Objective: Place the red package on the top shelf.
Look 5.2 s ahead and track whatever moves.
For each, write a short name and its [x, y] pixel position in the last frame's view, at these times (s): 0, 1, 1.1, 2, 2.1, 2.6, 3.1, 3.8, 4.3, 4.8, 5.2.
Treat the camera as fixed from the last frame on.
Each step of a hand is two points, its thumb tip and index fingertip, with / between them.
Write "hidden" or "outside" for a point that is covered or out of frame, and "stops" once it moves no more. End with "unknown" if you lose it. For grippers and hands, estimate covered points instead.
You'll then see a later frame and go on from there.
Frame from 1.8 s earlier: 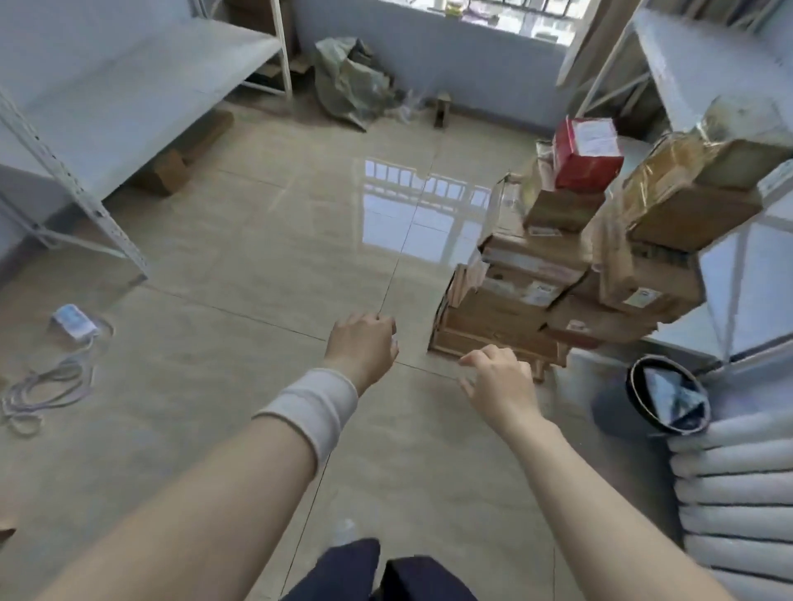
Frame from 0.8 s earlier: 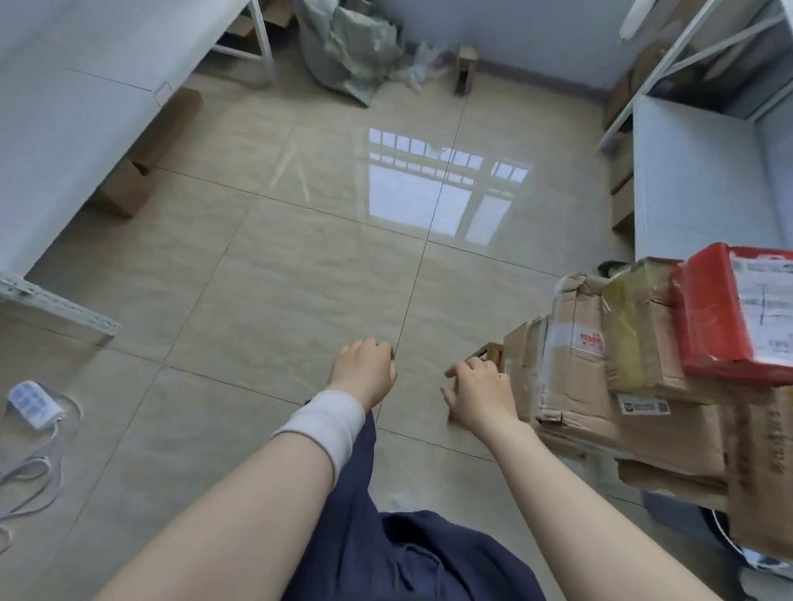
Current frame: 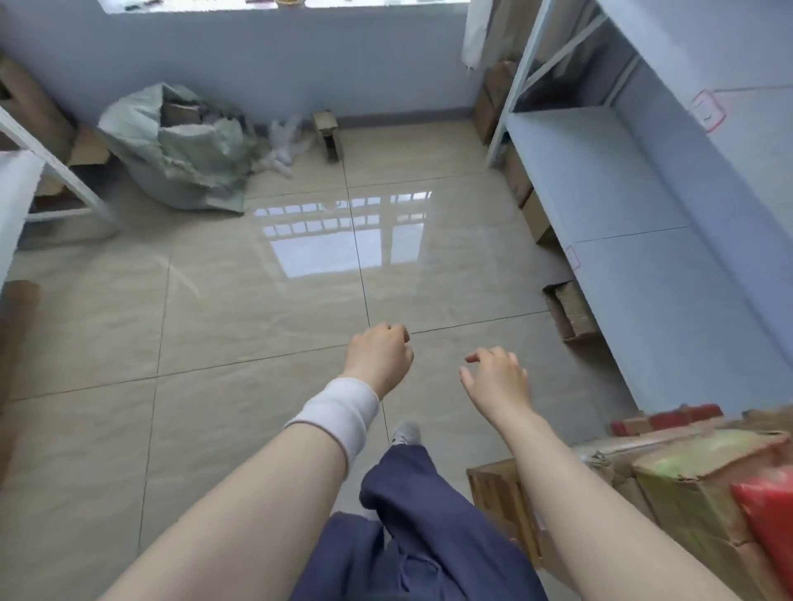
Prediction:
red package: [768, 520] [768, 520] [768, 520] [768, 520] outside outside outside [252, 412] [27, 257] outside outside
left hand: [405, 342]/[403, 333] [691, 213]/[702, 221] [757, 240]/[765, 249] outside outside outside outside [324, 387]/[292, 455] [22, 235]/outside outside outside
right hand: [464, 363]/[470, 354] [697, 255]/[712, 259] [739, 279]/[757, 282] outside outside outside outside [261, 315]/[214, 347] [44, 154]/outside outside outside

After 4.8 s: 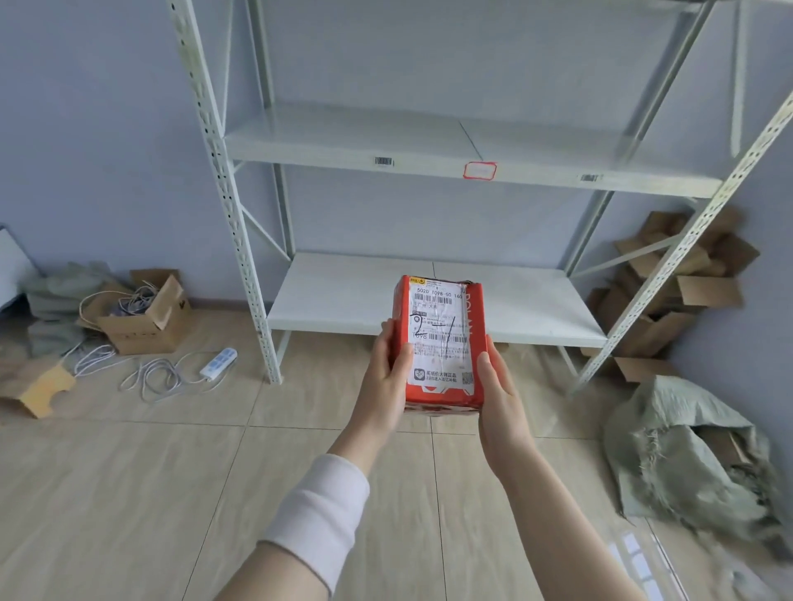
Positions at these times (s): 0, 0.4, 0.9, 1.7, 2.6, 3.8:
red package: [440, 343] [455, 250] [433, 123] outside outside outside
left hand: [410, 341]/[404, 313] [431, 245]/[419, 222] [408, 117]/[396, 95] outside outside outside
right hand: [477, 351]/[477, 329] [492, 254]/[491, 237] [463, 132]/[465, 118] outside outside outside

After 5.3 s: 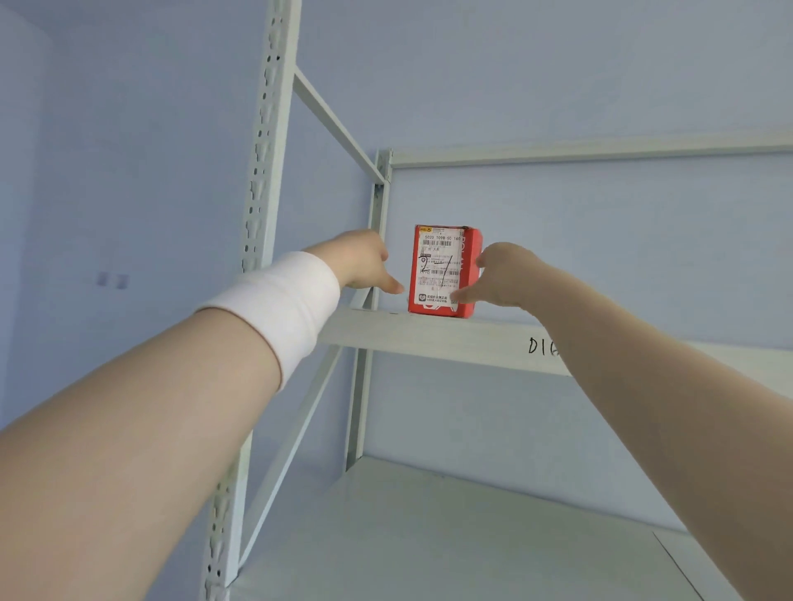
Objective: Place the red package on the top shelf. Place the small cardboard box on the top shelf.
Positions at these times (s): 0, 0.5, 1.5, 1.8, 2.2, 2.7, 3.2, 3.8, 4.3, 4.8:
left hand: [404, 286]/[383, 253] [268, 501]/[280, 441] unknown
right hand: [450, 293]/[476, 271] [351, 505]/[371, 440] unknown

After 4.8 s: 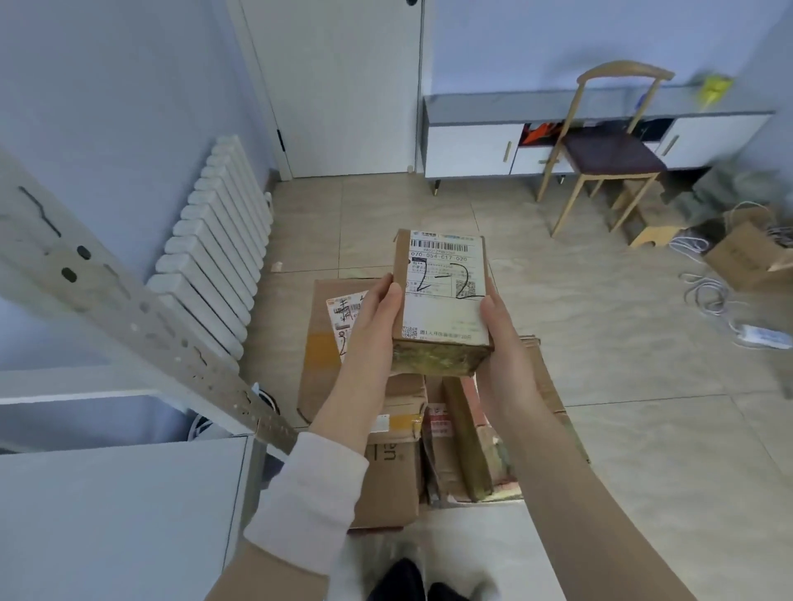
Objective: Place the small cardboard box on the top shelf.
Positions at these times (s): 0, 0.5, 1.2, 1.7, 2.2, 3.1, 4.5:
small cardboard box: [441, 300] outside outside outside outside outside outside
left hand: [402, 282]/[403, 272] outside/[788, 330] outside unknown
right hand: [472, 298]/[472, 272] outside outside unknown

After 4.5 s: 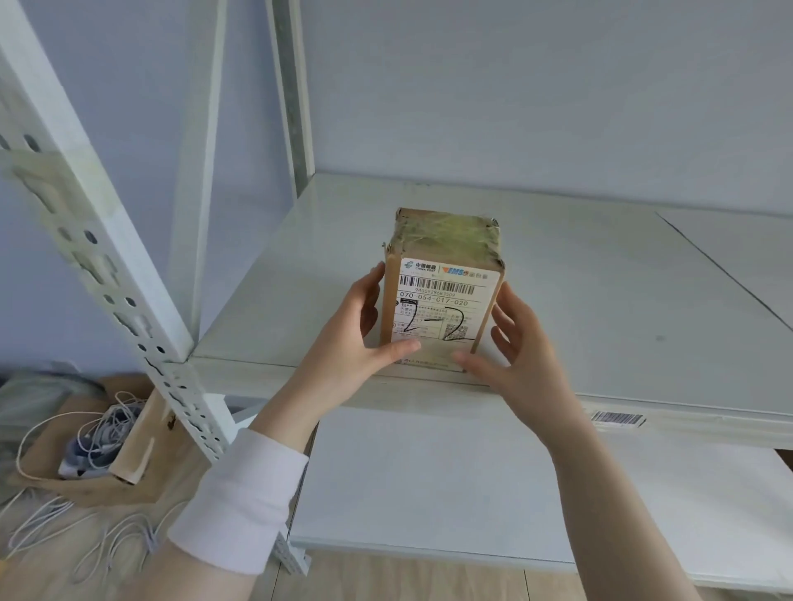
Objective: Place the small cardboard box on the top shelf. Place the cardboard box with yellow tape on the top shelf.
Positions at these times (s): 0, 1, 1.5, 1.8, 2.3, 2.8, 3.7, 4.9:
small cardboard box: [441, 295] [436, 240] [426, 239] stops
left hand: [418, 346]/[386, 273] [413, 278]/[395, 229] [397, 305]/[363, 251] [381, 403]/[344, 341] outside outside unknown
right hand: [452, 359]/[493, 288] [443, 295]/[455, 259] [452, 303]/[489, 255] [438, 398]/[451, 338] outside outside unknown

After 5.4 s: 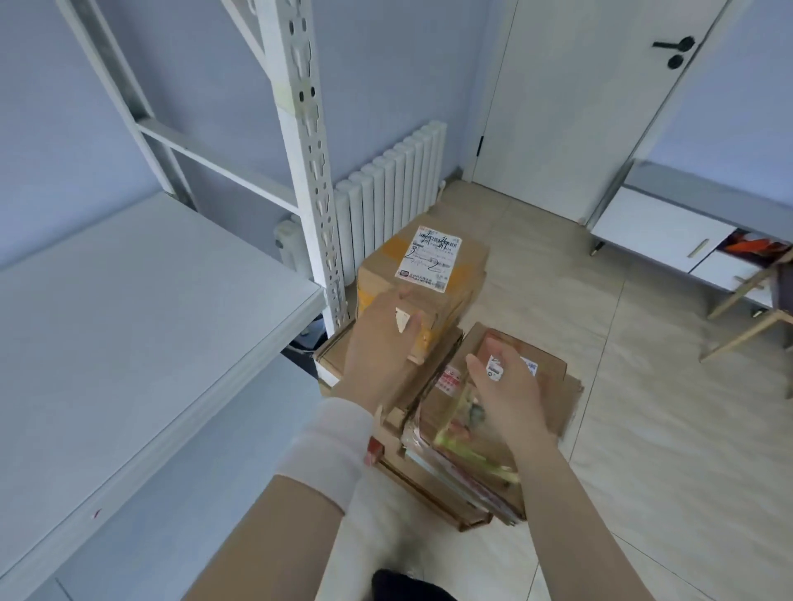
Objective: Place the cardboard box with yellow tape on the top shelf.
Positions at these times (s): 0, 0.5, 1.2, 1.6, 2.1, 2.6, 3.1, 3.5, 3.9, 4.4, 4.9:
cardboard box with yellow tape: [421, 283] [420, 283] [482, 271] [665, 345] outside outside outside hidden hidden hidden hidden
left hand: [417, 309]/[411, 284] [392, 232]/[380, 226] [447, 226]/[451, 225] [628, 286]/[626, 276] outside unknown
right hand: [470, 351]/[485, 332] [443, 266]/[463, 279] [502, 266]/[520, 269] [716, 363]/[734, 360] outside unknown

